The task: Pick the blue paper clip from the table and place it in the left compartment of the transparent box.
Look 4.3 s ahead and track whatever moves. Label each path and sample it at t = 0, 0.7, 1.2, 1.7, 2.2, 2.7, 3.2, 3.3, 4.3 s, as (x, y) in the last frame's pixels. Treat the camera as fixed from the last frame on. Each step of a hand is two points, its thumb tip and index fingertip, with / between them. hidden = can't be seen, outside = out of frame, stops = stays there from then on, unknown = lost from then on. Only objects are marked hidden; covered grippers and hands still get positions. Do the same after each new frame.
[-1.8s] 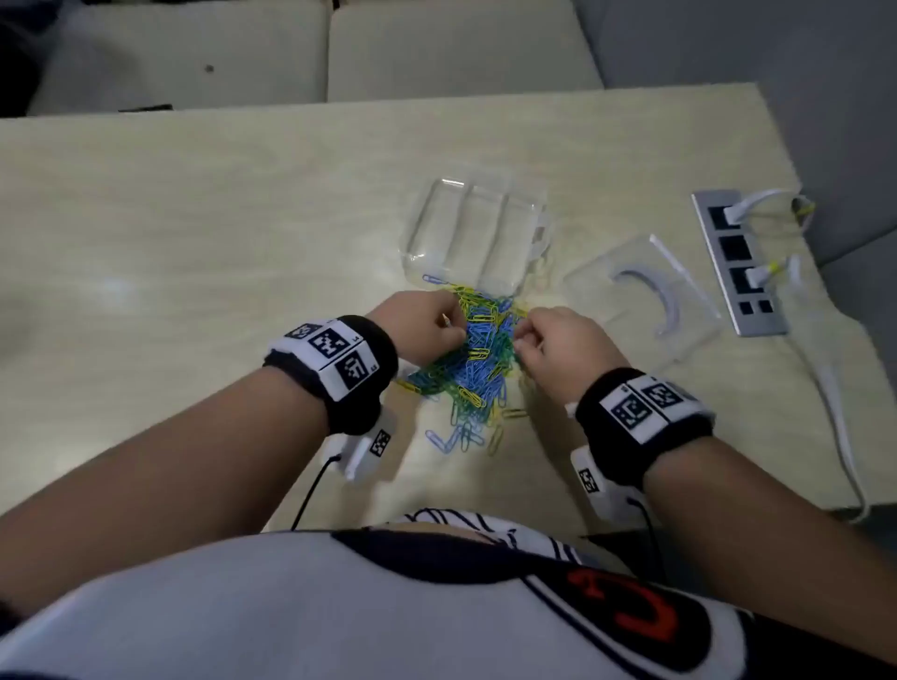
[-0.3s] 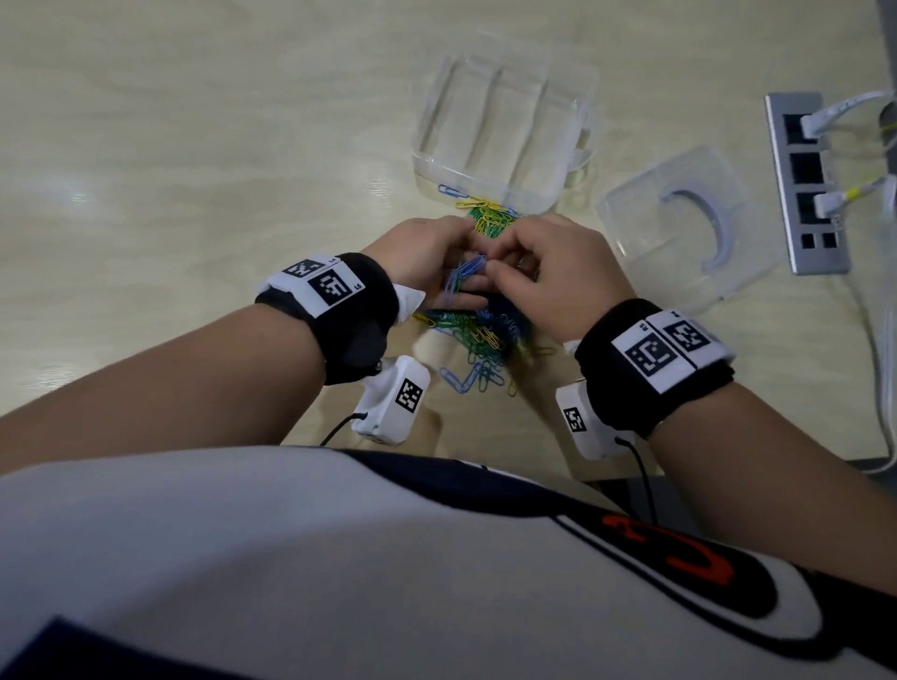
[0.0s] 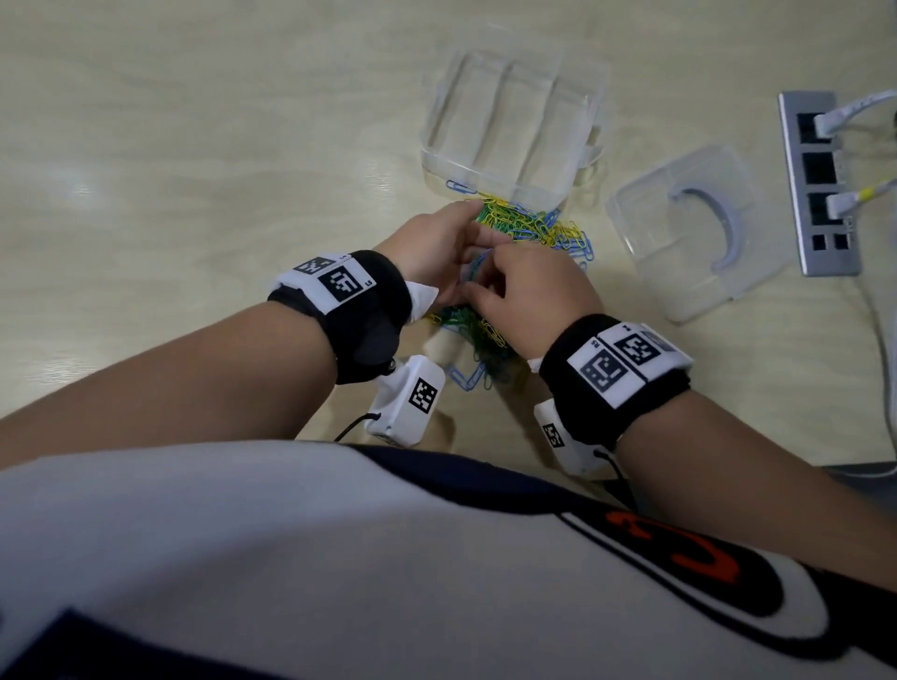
bunch of blue paper clips: (475, 265) (470, 273) (456, 275) (444, 290) (466, 288) (423, 283) (451, 288) (437, 289) (447, 291)
left hand: (476, 204)/(511, 247) (488, 223)/(504, 253) (465, 253)/(487, 250) (473, 211)/(485, 263) (483, 210)/(502, 265) (437, 200)/(465, 264) (461, 211)/(478, 273) (452, 214)/(470, 275) (480, 248)/(482, 273)
right hand: (461, 282)/(481, 285) (493, 272)/(504, 270) (540, 246)/(526, 252) (494, 298)/(500, 281) (489, 274)/(482, 266) (472, 295)/(490, 283) (474, 244)/(470, 237) (492, 261)/(489, 256) (538, 230)/(529, 228)

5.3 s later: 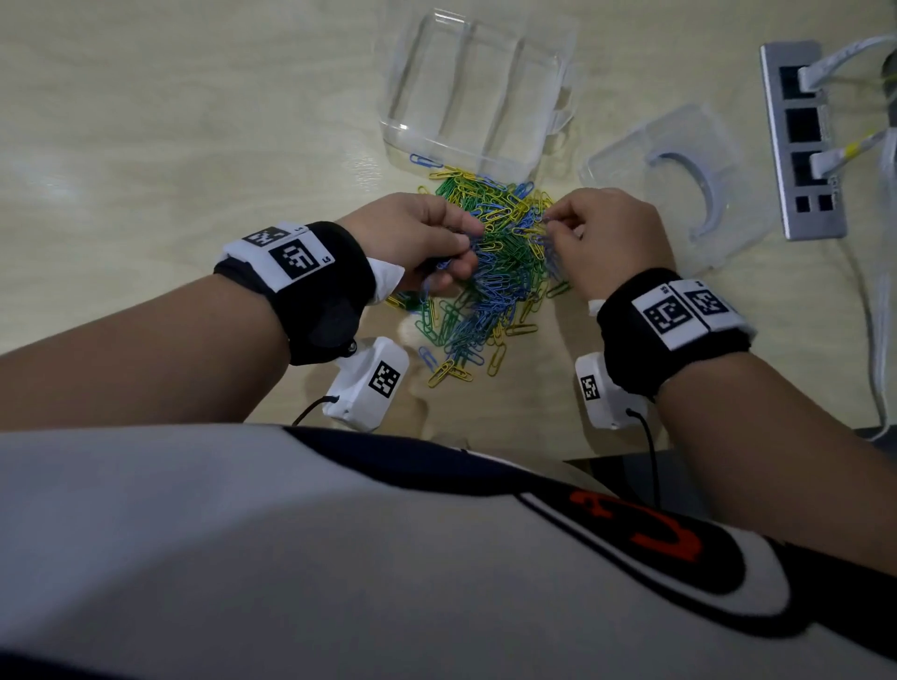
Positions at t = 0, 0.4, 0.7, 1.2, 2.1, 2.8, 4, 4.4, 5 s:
bunch of blue paper clips: (435, 264) (449, 255) (430, 247) (377, 251) (394, 256) (378, 250) (337, 281) (333, 274) (337, 264)
left hand: (458, 246)/(476, 235) (466, 199)/(485, 237) (445, 186)/(458, 230) (388, 182)/(406, 233) (395, 177)/(418, 233) (377, 170)/(412, 231) (353, 207)/(366, 255) (348, 204)/(366, 258) (350, 194)/(369, 249)
right hand: (552, 215)/(546, 212) (485, 220)/(476, 208) (501, 273)/(490, 268) (442, 281)/(441, 280) (403, 220)/(400, 217) (422, 202)/(428, 206) (343, 270)/(351, 266) (418, 256)/(420, 254) (402, 231)/(401, 230)

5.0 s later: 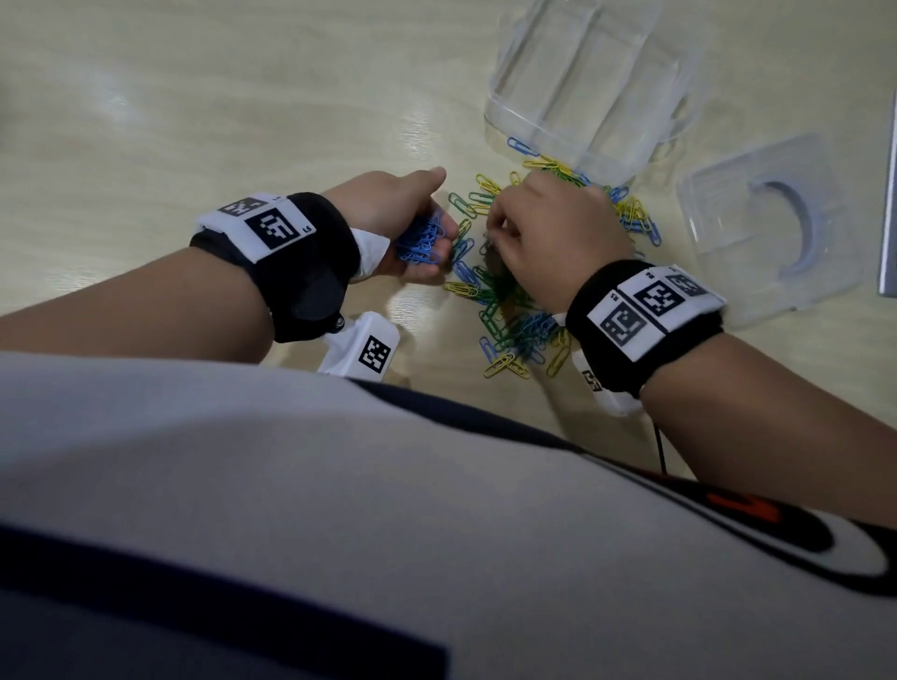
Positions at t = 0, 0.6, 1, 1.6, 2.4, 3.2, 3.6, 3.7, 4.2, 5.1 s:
bunch of blue paper clips: (421, 238) (403, 235) (407, 234) (419, 233) (437, 241) (458, 251) (446, 241) (445, 239) (454, 227) (450, 229)
left hand: (447, 169)/(456, 228) (426, 191)/(434, 217) (427, 192)/(440, 218) (445, 168)/(460, 221) (462, 176)/(473, 231) (495, 221)/(483, 211) (479, 191)/(481, 227) (475, 197)/(479, 228) (477, 169)/(477, 190) (467, 166)/(483, 216)
right hand: (493, 216)/(489, 215) (461, 250)/(461, 238) (470, 244)/(474, 235) (478, 215)/(486, 215) (511, 224)/(497, 221) (475, 219)/(474, 212) (530, 193)/(518, 190) (527, 195)/(521, 195) (474, 177)/(474, 177) (501, 181)/(508, 176)

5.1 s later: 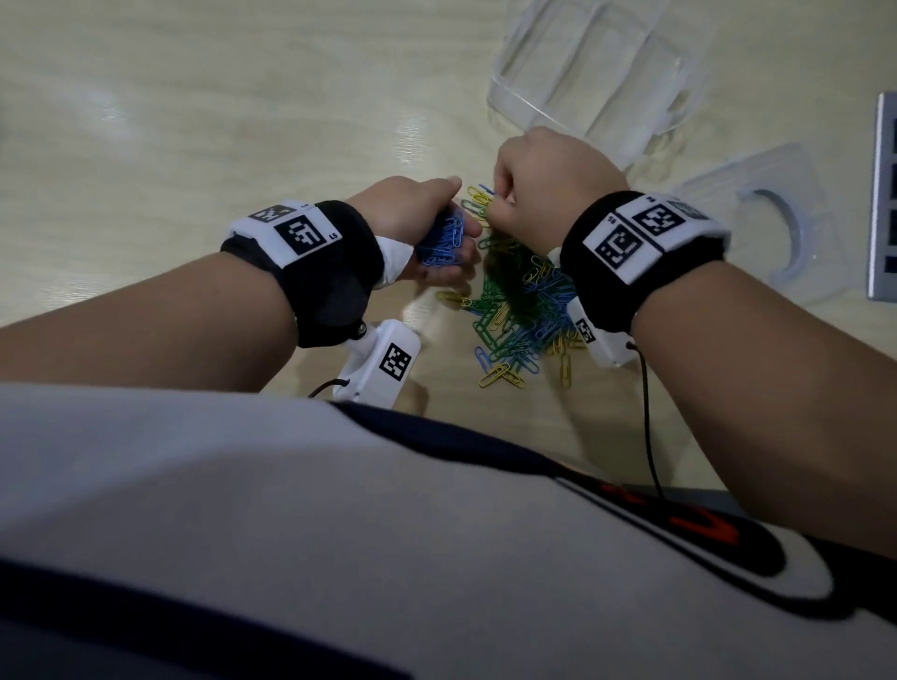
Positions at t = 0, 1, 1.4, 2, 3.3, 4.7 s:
bunch of blue paper clips: (443, 240) (477, 260) (493, 268) (477, 256) (473, 258) (469, 255)
left hand: (458, 178)/(475, 227) (506, 212)/(513, 253) (526, 205)/(527, 250) (500, 196)/(514, 253) (496, 189)/(507, 233) (489, 187)/(505, 242)
right hand: (492, 193)/(499, 187) (573, 270)/(572, 271) (525, 254)/(521, 247) (563, 245)/(567, 242) (490, 221)/(492, 226) (513, 214)/(500, 204)

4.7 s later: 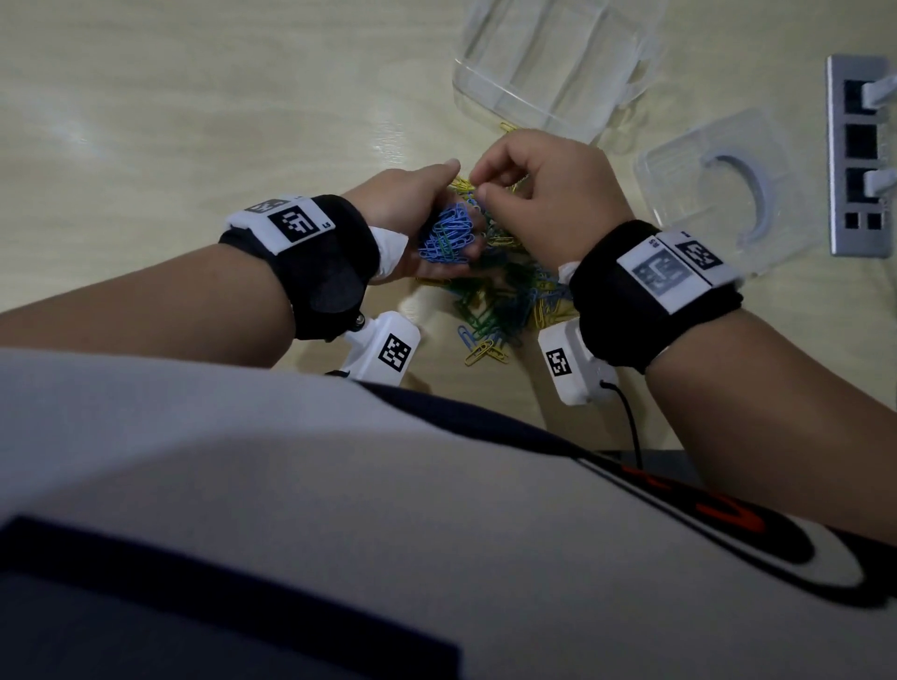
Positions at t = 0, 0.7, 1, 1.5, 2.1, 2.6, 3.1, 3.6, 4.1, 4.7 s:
bunch of blue paper clips: (447, 234) (431, 228) (420, 224) (419, 224) (426, 226) (419, 221) (422, 220) (463, 236) (488, 251) (500, 257)
left hand: (461, 166)/(481, 219) (441, 170)/(455, 210) (434, 168)/(451, 210) (432, 163)/(449, 210) (434, 157)/(457, 210) (426, 151)/(451, 205) (429, 151)/(454, 207) (482, 168)/(494, 214) (510, 208)/(522, 244) (520, 212)/(532, 246)
right hand: (486, 189)/(473, 181) (460, 207)/(467, 212) (504, 176)/(497, 181) (493, 181)/(492, 184) (474, 196)/(484, 190) (495, 200)/(492, 197) (489, 211)/(494, 206) (487, 208)/(481, 209) (552, 293)/(553, 265) (557, 239)/(556, 235)

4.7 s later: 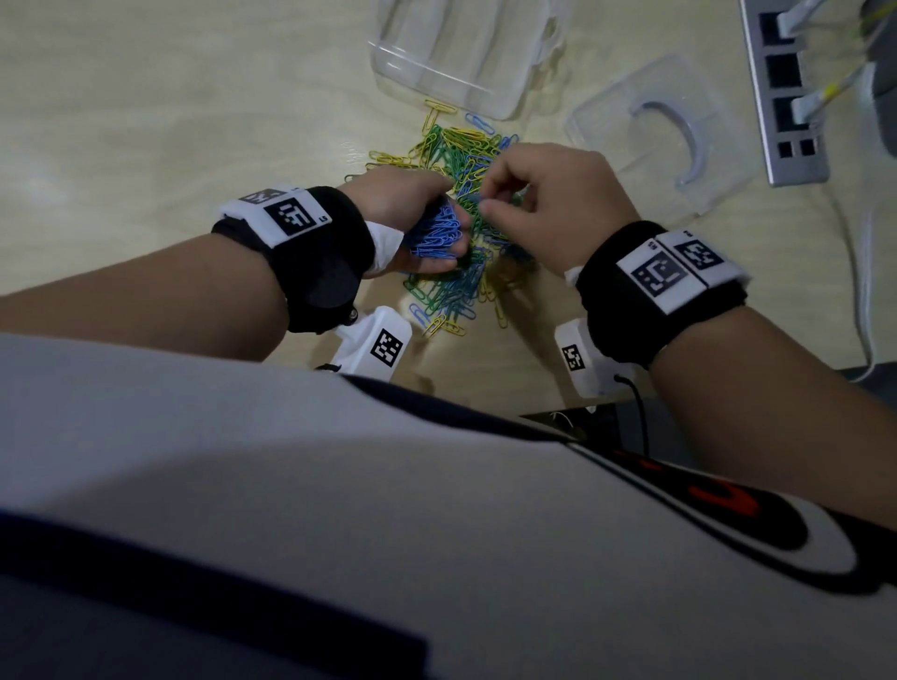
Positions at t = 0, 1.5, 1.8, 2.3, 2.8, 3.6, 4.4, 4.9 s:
bunch of blue paper clips: (436, 230) (445, 230) (443, 227) (438, 225) (436, 224) (379, 184) (341, 101) (371, 89)
transparent compartment box: (467, 34) (467, 34) (467, 34) (467, 34) (467, 34) (464, 14) (434, 96) (430, 94)
left hand: (448, 182)/(465, 213) (464, 179)/(480, 220) (462, 178)/(478, 219) (458, 174)/(473, 217) (454, 173)/(468, 217) (387, 126)/(410, 168) (321, 43)/(351, 81) (335, 10)/(378, 81)
right hand: (485, 202)/(484, 198) (584, 205)/(563, 198) (580, 203)/(564, 203) (543, 194)/(557, 160) (543, 202)/(556, 202) (468, 116)/(485, 51) (494, 162)/(483, 167) (489, 160)/(480, 167)

